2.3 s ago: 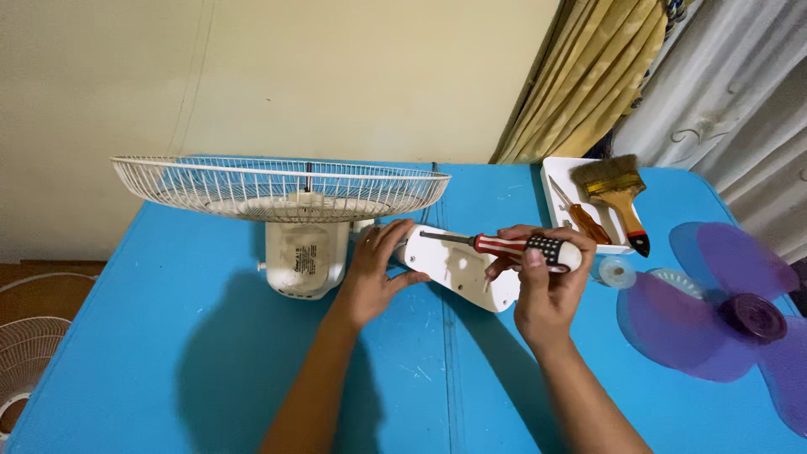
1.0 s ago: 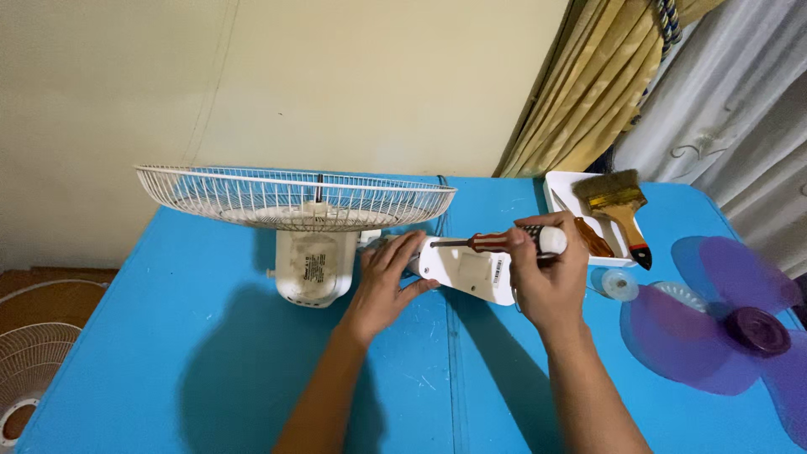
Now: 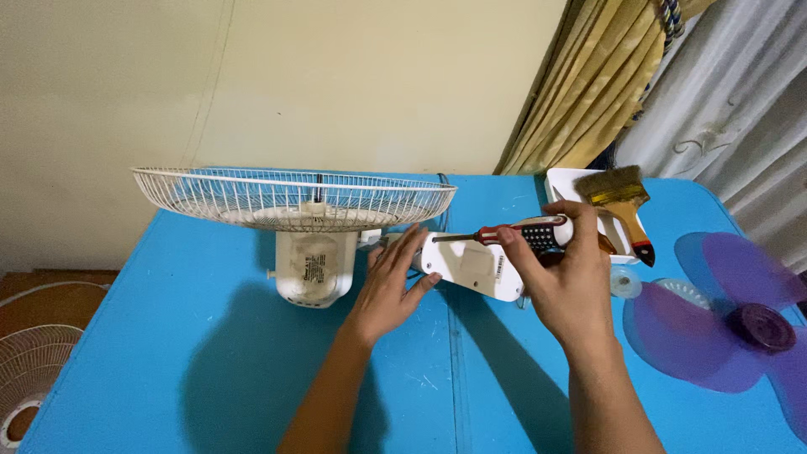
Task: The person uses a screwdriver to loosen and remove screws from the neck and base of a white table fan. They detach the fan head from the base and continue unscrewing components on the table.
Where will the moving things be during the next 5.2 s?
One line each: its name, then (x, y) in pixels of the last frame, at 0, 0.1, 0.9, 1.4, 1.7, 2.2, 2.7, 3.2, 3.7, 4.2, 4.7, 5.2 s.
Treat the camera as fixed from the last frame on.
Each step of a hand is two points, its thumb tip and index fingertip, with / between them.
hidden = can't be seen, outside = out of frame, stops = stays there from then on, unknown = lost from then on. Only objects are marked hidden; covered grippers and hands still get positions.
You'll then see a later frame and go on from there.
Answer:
right hand: (512, 233)/(547, 213) (518, 223)/(542, 217) (512, 248)/(526, 201) (518, 241)/(536, 211) (518, 233)/(542, 209) (528, 227)/(543, 213) (519, 224)/(534, 228) (523, 227)/(540, 219) (520, 236)/(543, 218) (522, 244)/(548, 214) (516, 243)/(553, 210) (526, 241)/(552, 215)

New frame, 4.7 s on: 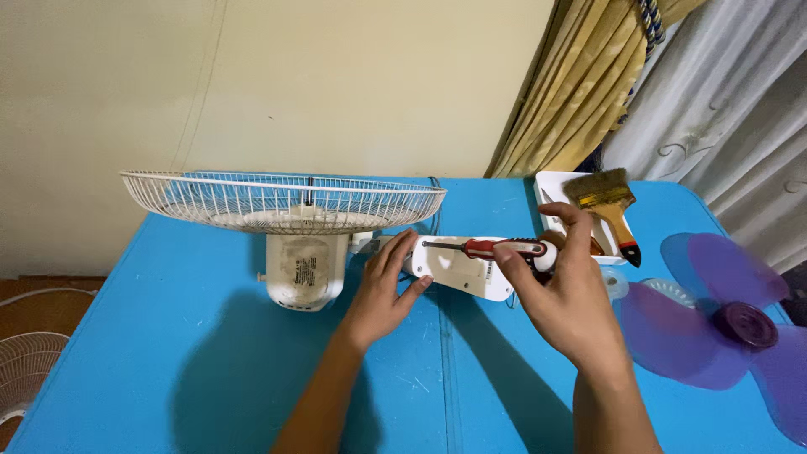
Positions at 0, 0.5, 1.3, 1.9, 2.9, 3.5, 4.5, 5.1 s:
right hand: (505, 245)/(541, 212) (515, 243)/(540, 217) (508, 243)/(534, 218) (515, 240)/(536, 225) (510, 247)/(550, 199) (519, 246)/(549, 211) (512, 243)/(548, 204) (523, 234)/(544, 212)

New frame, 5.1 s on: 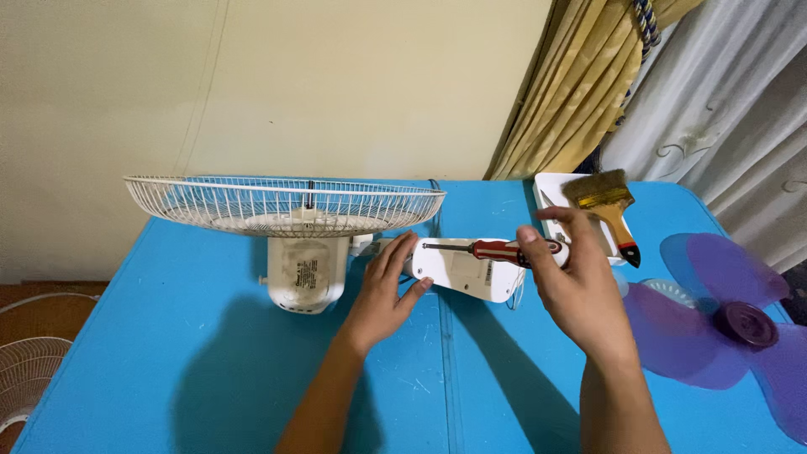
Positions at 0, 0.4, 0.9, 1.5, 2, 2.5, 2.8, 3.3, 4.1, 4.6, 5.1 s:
right hand: (522, 235)/(543, 213) (520, 241)/(538, 224) (523, 238)/(528, 233) (528, 234)/(529, 234) (518, 240)/(534, 220) (525, 237)/(516, 243) stops

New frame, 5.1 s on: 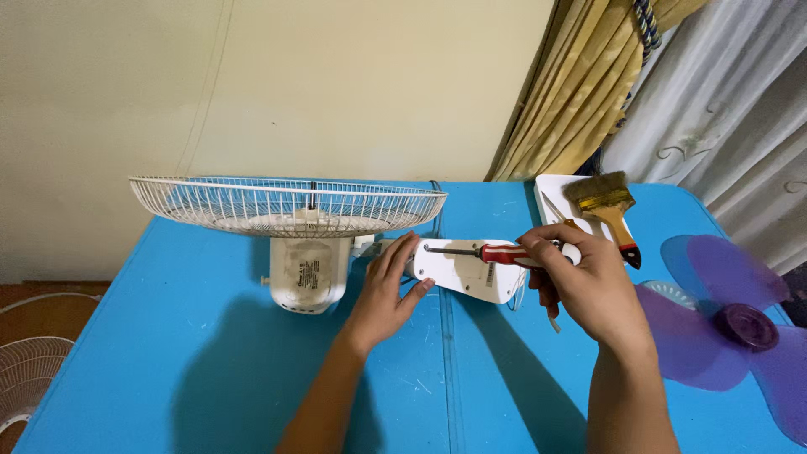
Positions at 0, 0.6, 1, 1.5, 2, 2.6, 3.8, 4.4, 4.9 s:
flag-patterned screwdriver: (503, 253) (505, 253) (503, 253) (501, 255) (501, 254) (503, 253) (530, 244) (620, 228) (650, 240)
small metal screw: (427, 248) (428, 248) (428, 248) (427, 248) (427, 248) (427, 248) (450, 239) (539, 216) (582, 229)
right hand: (533, 241)/(522, 247) (535, 240)/(523, 246) (534, 241)/(522, 246) (533, 242)/(521, 250) (531, 242)/(521, 247) (531, 240)/(521, 248) (564, 231)/(550, 236) (660, 217)/(640, 223) (678, 228)/(665, 235)

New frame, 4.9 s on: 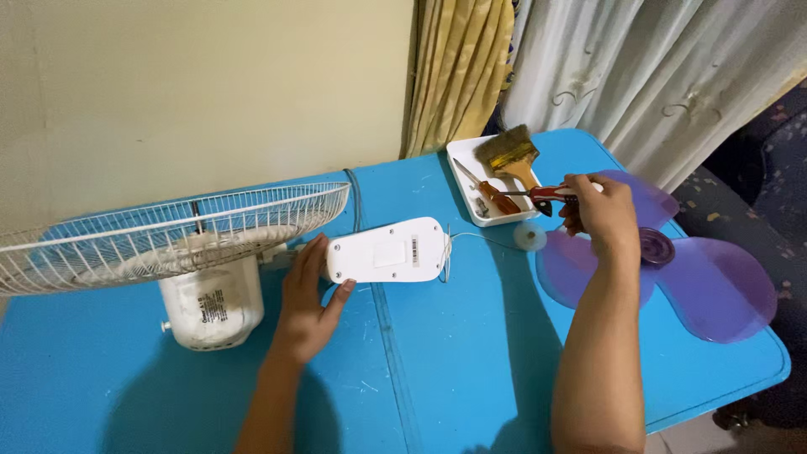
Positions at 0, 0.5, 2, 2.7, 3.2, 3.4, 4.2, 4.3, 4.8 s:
flag-patterned screwdriver: (550, 193) (548, 194) (401, 258) (396, 267) (394, 272) (397, 269) (395, 266) (396, 266) (399, 271)
right hand: (571, 177)/(562, 186) (569, 175)/(560, 186) (420, 246)/(415, 245) (401, 270)/(403, 258) (397, 283)/(389, 266) (402, 265)/(410, 260) (409, 260)/(413, 251) (412, 264)/(414, 253) (414, 253)/(416, 233)

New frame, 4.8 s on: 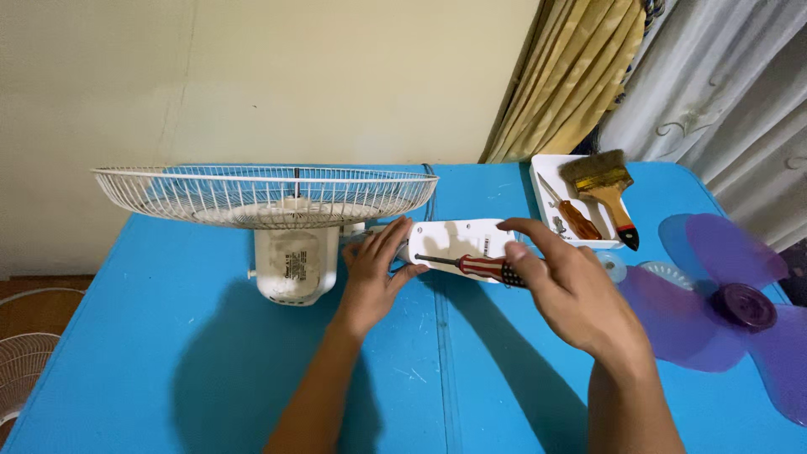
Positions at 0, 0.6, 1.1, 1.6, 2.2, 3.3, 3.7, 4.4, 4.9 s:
flag-patterned screwdriver: (483, 267) (484, 259) (481, 263) (485, 246) stops
right hand: (504, 252)/(505, 233) (506, 260)/(506, 226) (497, 282)/(507, 219) (515, 239)/(521, 207) (517, 237)/(524, 216) (515, 245)/(534, 193) (522, 237)/(533, 201) (518, 241)/(532, 195) (513, 242)/(525, 200)

